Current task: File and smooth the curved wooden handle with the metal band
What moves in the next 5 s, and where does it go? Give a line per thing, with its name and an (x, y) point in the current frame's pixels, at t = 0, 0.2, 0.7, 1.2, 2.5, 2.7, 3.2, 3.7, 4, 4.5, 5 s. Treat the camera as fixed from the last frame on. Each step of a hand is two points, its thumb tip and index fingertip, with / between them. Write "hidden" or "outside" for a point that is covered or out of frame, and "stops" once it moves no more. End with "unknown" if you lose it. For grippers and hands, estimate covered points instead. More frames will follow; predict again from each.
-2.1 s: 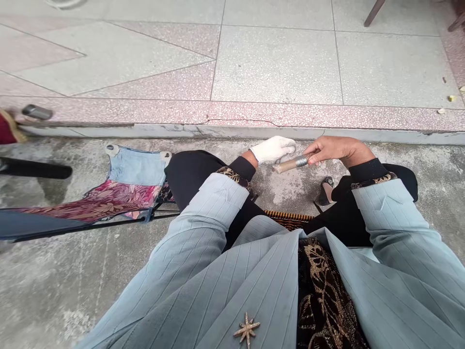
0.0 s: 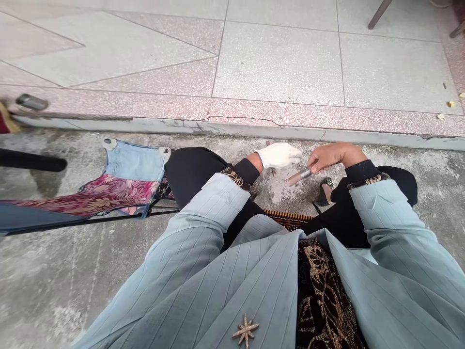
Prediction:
curved wooden handle with metal band: (312, 170) (321, 146) (316, 136) (322, 156) (328, 146) (328, 133) (316, 144) (318, 163) (332, 128) (316, 154) (328, 132)
left hand: (298, 160)/(294, 164) (298, 148)/(299, 151) (294, 149)/(296, 148) (298, 146)/(300, 149) (300, 151)/(302, 152) (301, 150)/(302, 155) (298, 159)/(295, 161) (300, 158)/(301, 159) (302, 150)/(303, 156) (299, 159)/(297, 159) (301, 148)/(301, 154)
right hand: (312, 169)/(315, 170) (316, 154)/(313, 155) (314, 139)/(315, 142) (320, 162)/(313, 162) (321, 151)/(314, 151) (318, 131)/(317, 136) (316, 146)/(316, 149) (318, 168)/(315, 169) (323, 127)/(321, 131) (315, 160)/(319, 162) (316, 133)/(313, 136)

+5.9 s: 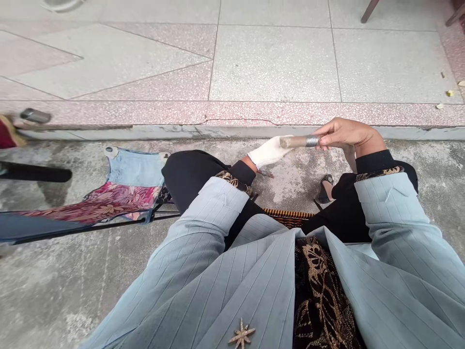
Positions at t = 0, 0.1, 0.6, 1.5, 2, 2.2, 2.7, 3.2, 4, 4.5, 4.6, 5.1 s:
curved wooden handle with metal band: (323, 141) (325, 130) (311, 149) (317, 128) (324, 133) (318, 135) (313, 153) (322, 139) (314, 155) (320, 129) (315, 131) (308, 161)
narrow reddish-brown sandpaper strip: (267, 174) (267, 170) (268, 174) (271, 166) (267, 164) hidden hidden hidden (275, 167) stops
right hand: (317, 146)/(310, 147) (317, 131)/(314, 133) (312, 153)/(313, 155) (311, 131)/(311, 134) (316, 133)/(308, 135) (311, 134)/(307, 135) (312, 158)/(316, 161) (317, 143)/(307, 143) (314, 161)/(309, 164) (309, 127)/(309, 130) (307, 132)/(306, 133) (309, 164)/(310, 166)

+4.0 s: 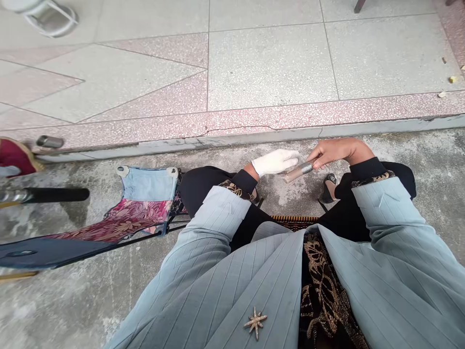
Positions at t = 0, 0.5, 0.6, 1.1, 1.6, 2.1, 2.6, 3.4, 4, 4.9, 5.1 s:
curved wooden handle with metal band: (314, 163) (318, 137) (314, 138) (309, 168) (319, 132) (310, 157) (321, 142) (313, 164) (315, 138) (330, 124) (322, 128)
right hand: (315, 170)/(310, 172) (308, 137)/(307, 138) (306, 140)/(306, 140) (310, 171)/(311, 173) (308, 134)/(311, 136) (310, 161)/(313, 164) (314, 146)/(309, 145) (316, 169)/(311, 169) (313, 141)/(314, 140) (321, 123)/(321, 127) (316, 127)/(316, 128)

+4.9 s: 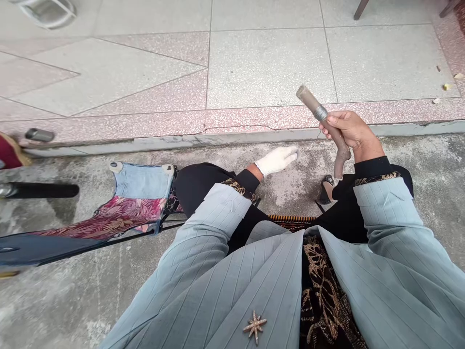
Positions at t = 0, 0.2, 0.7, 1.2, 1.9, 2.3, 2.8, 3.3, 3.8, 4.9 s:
curved wooden handle with metal band: (329, 124) (322, 128) (313, 158) (321, 145) (316, 143) (317, 144) (308, 171) (312, 143) (309, 171) (305, 172)
narrow reddish-brown sandpaper strip: hidden hidden (273, 170) (276, 172) (279, 190) (280, 200) (276, 195) (278, 194) (272, 194) (277, 193)
left hand: (297, 155)/(298, 160) (299, 162)/(297, 165) (288, 147)/(287, 142) (299, 148)/(297, 151) unknown
right hand: (321, 122)/(320, 127) (315, 127)/(315, 129) (313, 162)/(316, 164) (317, 150)/(307, 146) (310, 148)/(304, 148) (314, 148)/(313, 149) (309, 177)/(303, 176) (303, 142)/(300, 142) (309, 177)/(304, 177) (307, 175)/(305, 176)

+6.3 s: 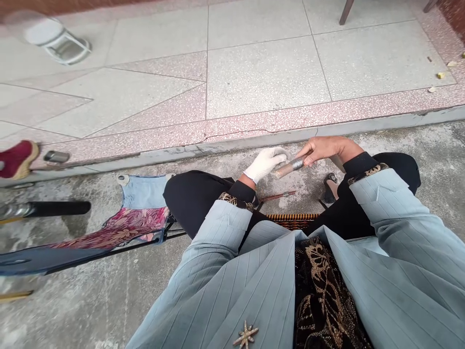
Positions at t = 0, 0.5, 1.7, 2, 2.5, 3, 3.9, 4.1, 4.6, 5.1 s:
curved wooden handle with metal band: (304, 160) (308, 137) (303, 145) (300, 154) (301, 165) (304, 142) (303, 152) (307, 135) (299, 165) (305, 145)
narrow reddish-brown sandpaper strip: (278, 195) (276, 191) (276, 191) (275, 191) (267, 191) hidden hidden (275, 192) stops
left hand: (286, 157)/(289, 159) (292, 164)/(293, 167) (297, 168)/(297, 173) (292, 166)/(292, 170) (291, 161)/(291, 165) unknown
right hand: (304, 166)/(294, 164) (303, 140)/(301, 137) (300, 147)/(300, 146) (300, 159)/(301, 157) (302, 169)/(300, 170) (300, 145)/(300, 145) (296, 158)/(292, 156) (295, 137)/(297, 137) (301, 169)/(305, 170) (296, 150)/(297, 153)

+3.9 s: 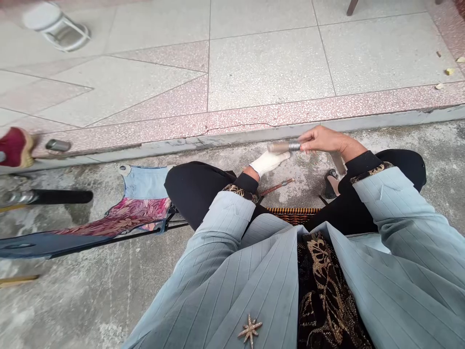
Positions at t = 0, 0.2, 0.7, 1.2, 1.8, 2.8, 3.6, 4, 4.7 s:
curved wooden handle with metal band: (305, 145) (310, 129) (301, 159) (308, 138) (309, 137) (303, 150) (318, 135) (308, 138) (314, 153)
right hand: (298, 151)/(295, 150) (298, 130)/(299, 131) (303, 163)/(307, 165) (299, 143)/(300, 147) (306, 140)/(308, 139) (304, 155)/(303, 156) (309, 140)/(302, 138) (304, 143)/(304, 142) (314, 159)/(305, 160)

